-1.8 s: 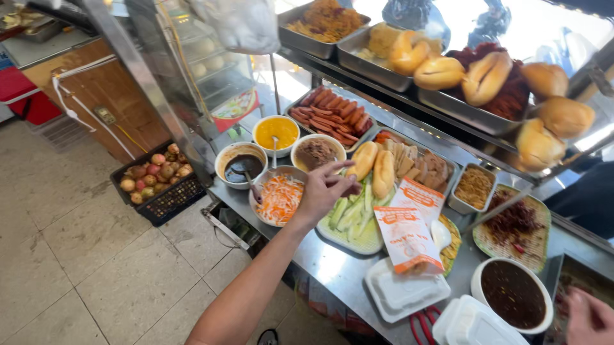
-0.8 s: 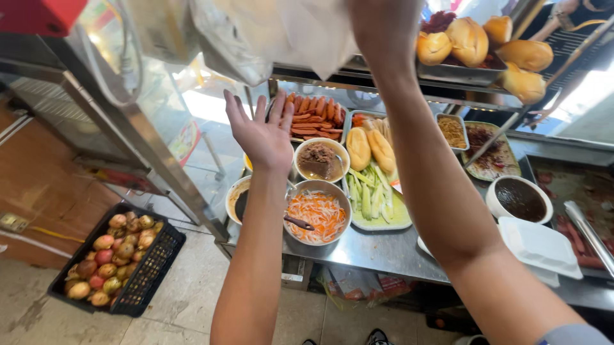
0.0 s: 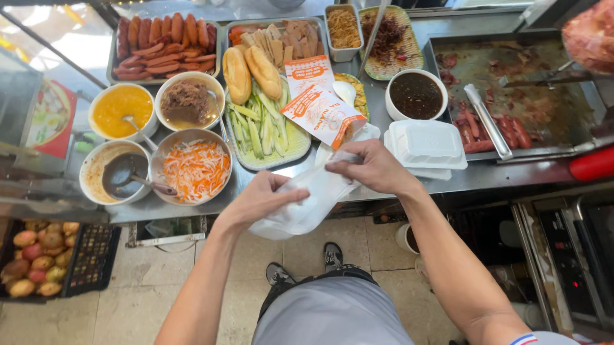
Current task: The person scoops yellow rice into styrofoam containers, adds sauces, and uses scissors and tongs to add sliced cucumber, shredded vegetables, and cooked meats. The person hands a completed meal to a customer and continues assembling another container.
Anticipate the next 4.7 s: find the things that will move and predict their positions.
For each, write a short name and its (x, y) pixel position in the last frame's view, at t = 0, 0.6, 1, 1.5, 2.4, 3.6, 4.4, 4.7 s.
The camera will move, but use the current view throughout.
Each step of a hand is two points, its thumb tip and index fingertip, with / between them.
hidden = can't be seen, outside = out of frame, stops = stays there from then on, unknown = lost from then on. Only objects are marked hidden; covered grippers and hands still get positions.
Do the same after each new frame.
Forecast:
translucent plastic bag: (305, 199) (331, 175) (308, 193) (300, 189) (172, 301) outside outside outside
sandwich in orange and white paper wrapper: (324, 115) (324, 115) (324, 115) (324, 115) (313, 109) hidden outside outside
left hand: (301, 195)/(294, 201) (294, 182)/(294, 186) (290, 192)/(282, 196) (282, 192)/(272, 184) (106, 314)/(113, 311) outside outside outside
right hand: (327, 167)/(327, 167) (347, 133)/(360, 116) (318, 180)/(318, 173) (309, 181)/(297, 152) (320, 108)/(322, 109) outside outside outside

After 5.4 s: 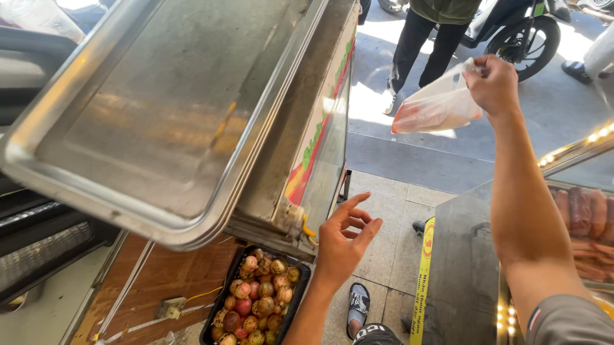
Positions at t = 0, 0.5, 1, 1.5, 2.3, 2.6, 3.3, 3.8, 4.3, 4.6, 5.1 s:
translucent plastic bag: (439, 103) (442, 91) (437, 98) (442, 108) (451, 102) (443, 99) (433, 112) (419, 109) (413, 103) (409, 100) (424, 88)
sandwich in orange and white paper wrapper: (434, 116) (432, 108) (427, 117) (428, 128) (437, 127) (429, 122) (421, 134) (410, 128) (404, 119) (402, 114) (422, 101)
left hand: (377, 222)/(371, 199) (353, 198)/(363, 207) (370, 202)/(365, 201) (358, 185)/(361, 210) (380, 197)/(378, 197) (374, 193)/(382, 199) (380, 191)/(389, 199) (495, 211)/(480, 183) (488, 213)/(476, 204) (478, 224)/(479, 210) (431, 220)/(435, 211)
right hand: (465, 71)/(468, 68) (473, 47)/(474, 48) (465, 48)/(462, 52) (477, 57)/(472, 59) (478, 44)/(473, 52) (473, 48)/(472, 53) (456, 61)/(455, 64) (437, 68)/(436, 71) (434, 61)/(437, 61) (434, 59)/(434, 67) (445, 45)/(446, 51)

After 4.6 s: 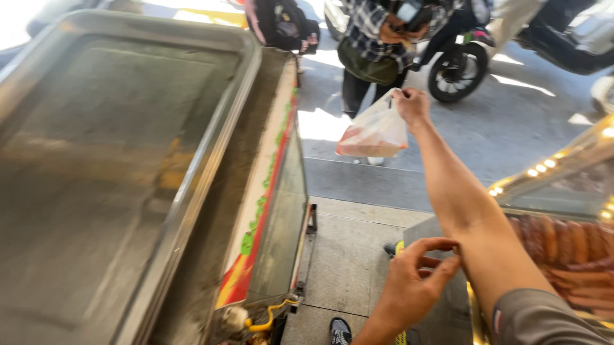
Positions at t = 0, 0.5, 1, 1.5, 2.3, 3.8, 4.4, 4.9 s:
translucent plastic bag: (375, 129) (387, 118) (378, 129) (419, 74) hidden hidden hidden hidden
sandwich in orange and white paper wrapper: (370, 143) (387, 130) (374, 136) (420, 81) hidden hidden hidden hidden
banknotes: (386, 78) (386, 78) (386, 78) (415, 94) outside hidden hidden hidden
left hand: (454, 260)/(453, 244) (409, 257)/(412, 247) (364, 268)/(367, 258) (369, 278)/(374, 268) outside outside outside outside
right hand: (394, 90)/(394, 97) (402, 78)/(404, 84) (408, 85)/(409, 92) (396, 102)/(401, 91) outside outside outside outside

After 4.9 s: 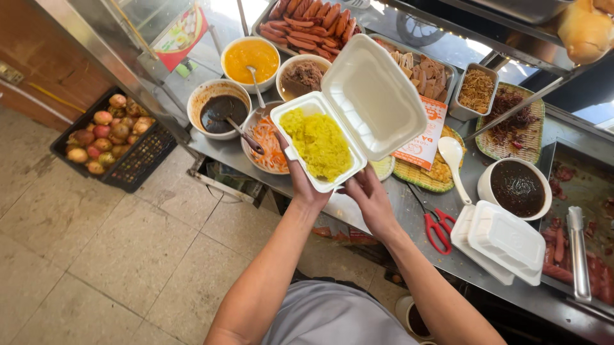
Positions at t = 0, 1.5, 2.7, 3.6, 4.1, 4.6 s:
styrofoam container of yellow rice: (336, 129) (246, 93) (276, 71) (259, 87) (388, 136) (445, 196)
metal pâté spoon: hidden (334, 84) (315, 82) (361, 83) hidden hidden
left hand: (279, 134)/(315, 116) (212, 104)/(239, 94) (242, 84)/(267, 75) (221, 102)/(247, 89) (346, 128)/(372, 129) (423, 175)/(434, 184)
right hand: (354, 180)/(356, 154) (346, 87)/(341, 90) (333, 116)/(329, 100) (380, 94)/(374, 90) (427, 168)/(430, 157) outside

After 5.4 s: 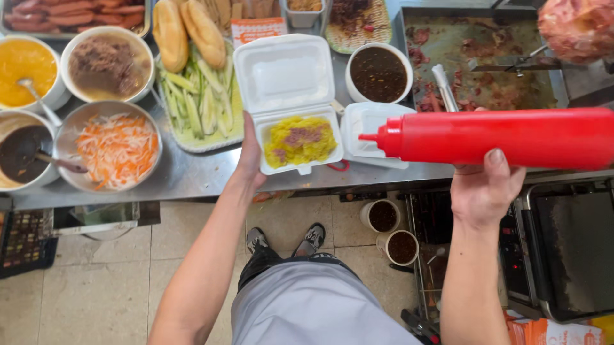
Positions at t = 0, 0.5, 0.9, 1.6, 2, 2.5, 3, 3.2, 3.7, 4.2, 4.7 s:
styrofoam container of yellow rice: (291, 113) (295, 121) (294, 119) (329, 111) (343, 97) (279, 131) (248, 131) (247, 131) (258, 129) (302, 138) (297, 139)
red squeeze bottle: (494, 138) (359, 148) (389, 161) (463, 164) (556, 158) (542, 164) stops
red-handled scissors: (338, 166) (338, 166) (338, 166) (338, 166) (338, 166) (338, 166) (338, 166) (327, 147) (312, 181) (342, 208) (312, 186)
left hand: (247, 114)/(282, 110) (254, 123)/(285, 125) (251, 121)/(280, 118) (280, 106)/(319, 104) (292, 96)/(321, 89) (229, 136)/(259, 130) (203, 133)/(240, 129) (204, 132)/(241, 128) (214, 129)/(249, 126) (266, 133)/(277, 158) (208, 132)/(201, 132)
right hand: (487, 153)/(492, 134) (341, 165)/(363, 137) (368, 166)/(397, 138) (490, 169)/(477, 155) (559, 167)/(534, 147) (429, 174)/(418, 177) (314, 167)/(321, 143) (316, 160)/(328, 137) (315, 187)/(318, 161) (331, 227)/(340, 201) (304, 213)/(312, 183)

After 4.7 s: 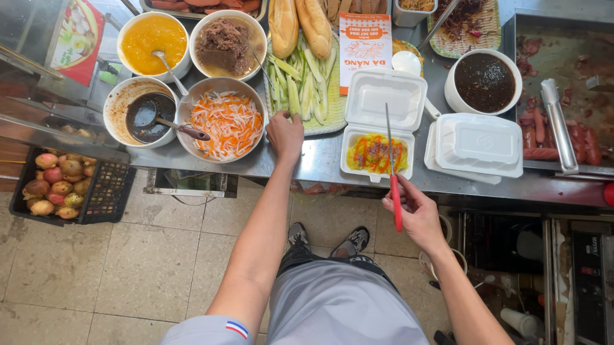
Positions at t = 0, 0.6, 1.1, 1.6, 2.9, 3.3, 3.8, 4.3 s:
styrofoam container of yellow rice: (382, 130) (382, 130) (382, 130) (382, 130) (382, 130) (390, 122) (373, 88) (395, 72)
red-handled scissors: (393, 177) (390, 172) (380, 172) (374, 177) (412, 197) (430, 151) (431, 157) (418, 160)
cucumber strip: hidden (307, 107) (311, 108) (312, 112) (377, 140) (387, 143) (370, 118) (396, 100)
left hand: (297, 115)/(289, 114) (299, 117)/(290, 113) (296, 110)/(291, 111) (297, 109)/(294, 108) (373, 142)/(368, 139) (356, 131)/(354, 142) (330, 101)/(355, 99) (353, 84)/(381, 83)
right hand: (386, 202)/(396, 174) (385, 197)/(390, 168) (381, 198)/(382, 169) (379, 194)/(368, 184) (413, 202)/(397, 207) (410, 162)/(439, 153) (416, 163)/(441, 153) (497, 135)/(494, 139)

